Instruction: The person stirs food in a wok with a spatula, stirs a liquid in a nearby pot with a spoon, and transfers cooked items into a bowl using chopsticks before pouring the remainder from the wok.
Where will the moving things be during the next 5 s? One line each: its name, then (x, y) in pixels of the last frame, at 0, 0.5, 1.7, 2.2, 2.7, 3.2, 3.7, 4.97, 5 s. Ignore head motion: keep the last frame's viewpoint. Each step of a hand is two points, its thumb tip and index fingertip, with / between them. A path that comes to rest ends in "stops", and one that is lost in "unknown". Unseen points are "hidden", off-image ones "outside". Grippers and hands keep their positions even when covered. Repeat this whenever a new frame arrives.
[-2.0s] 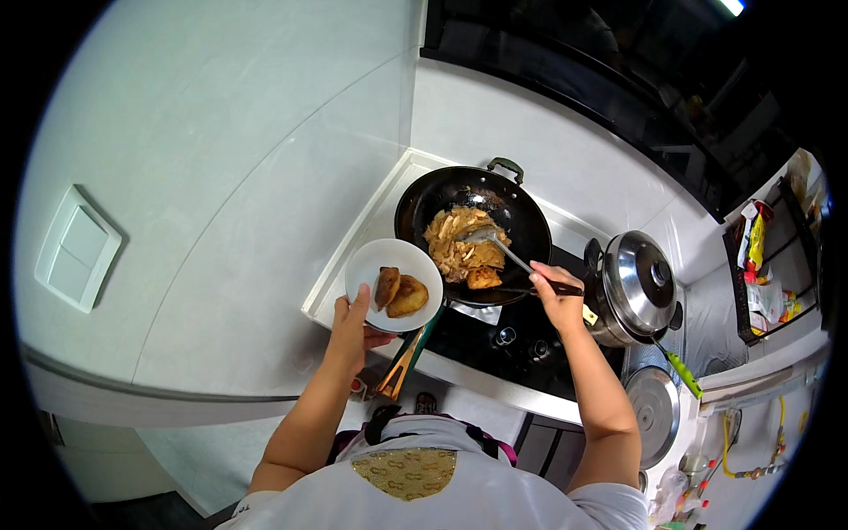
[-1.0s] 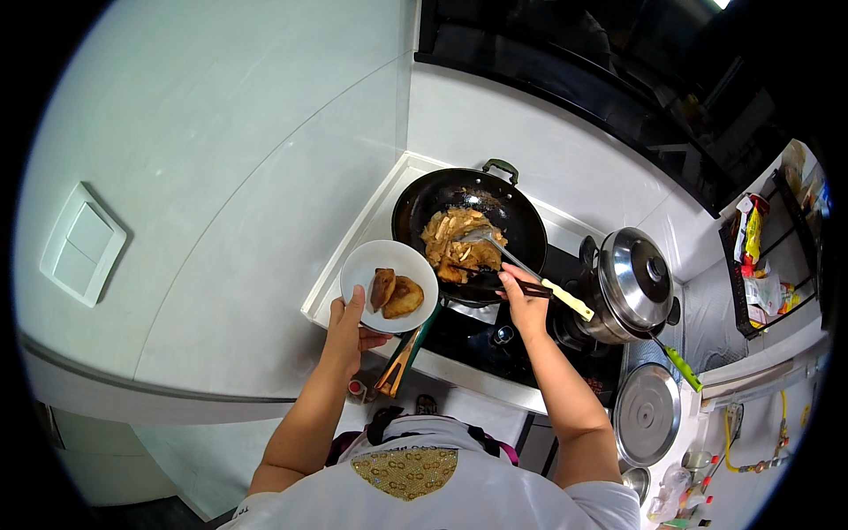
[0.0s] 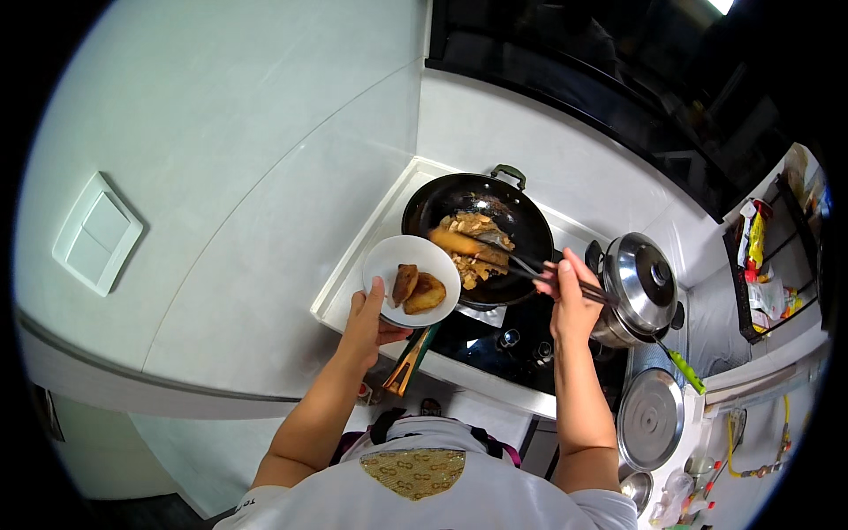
white bowl: (411, 281) (486, 323) outside stops
pair of dark chopsticks: (541, 272) (572, 356) outside stops
metal spatula with cream handle: (521, 264) (521, 264) (521, 264) (521, 264) (521, 264) (521, 264) (521, 264) (527, 286) (529, 288)
golden fried piece: (454, 241) (475, 312) outside stops
left hand: (378, 278)/(385, 294) (439, 304)/(450, 317) outside outside (546, 436)/(542, 417) (492, 373)/(492, 354) (513, 362)/(503, 334) (438, 324)/(427, 327) (436, 329)/(426, 330)
right hand: (562, 263)/(560, 250) (590, 369)/(596, 351) outside outside (542, 466)/(547, 464) (508, 341)/(508, 327) (502, 335)/(513, 340) (538, 350)/(553, 336) (539, 357)/(554, 342)

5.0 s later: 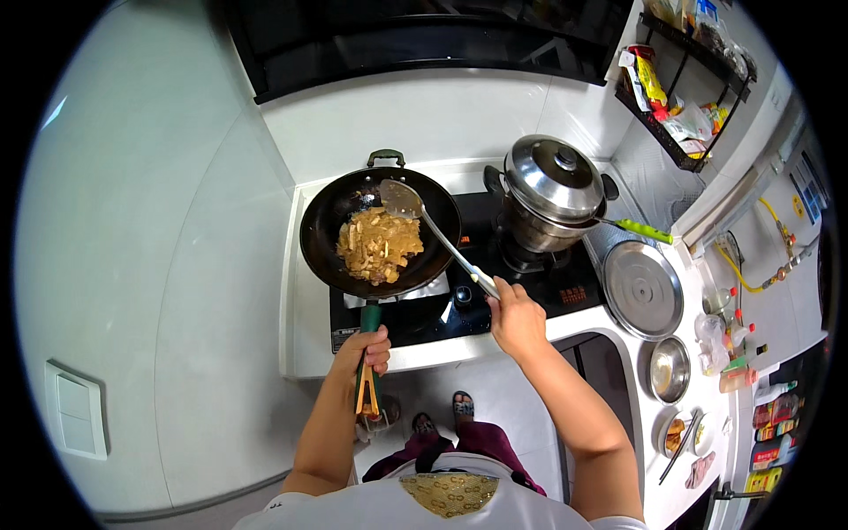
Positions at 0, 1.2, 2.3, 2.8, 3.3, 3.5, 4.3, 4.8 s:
black wok with green handle: (380, 232) (676, 412) (690, 329) (680, 317) (687, 323) (687, 324) (694, 331) (692, 317)
metal spatula with cream handle: (447, 244) (702, 450) (715, 400) (707, 402) (707, 408) (713, 408) (713, 366) (727, 397)
stir-fried food slices: (379, 244) (666, 410) (687, 346) (674, 336) (682, 344) (683, 344) (689, 354) (706, 371)
left hand: (383, 331)/(375, 339) (617, 523)/(609, 516) (660, 428)/(654, 423) (656, 424)/(651, 419) (660, 426)/(655, 421) (659, 426)/(654, 421) (663, 431)/(659, 425) (661, 419)/(658, 412)
right hand: (494, 300)/(499, 278) (716, 459)/(708, 464) (714, 433)/(707, 429) (702, 442)/(703, 431) (698, 454)/(705, 434) (701, 457)/(709, 436) (708, 413)/(716, 393) (719, 437)/(728, 419)

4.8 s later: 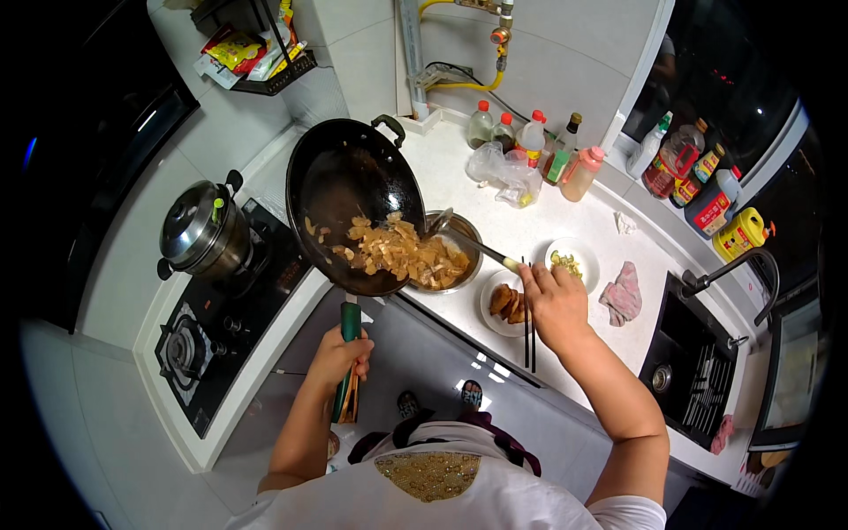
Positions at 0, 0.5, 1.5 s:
black wok with green handle: (355, 208) (374, 197) (375, 188)
metal spatula with cream handle: (478, 246) (455, 237) (481, 235)
stir-fried food slices: (399, 252) (416, 250) (444, 260)
left hand: (372, 344)/(365, 338) (387, 333)/(379, 328) (386, 325)/(379, 320)
right hand: (534, 291)/(525, 262) (507, 279)/(500, 255) (546, 276)/(535, 254)

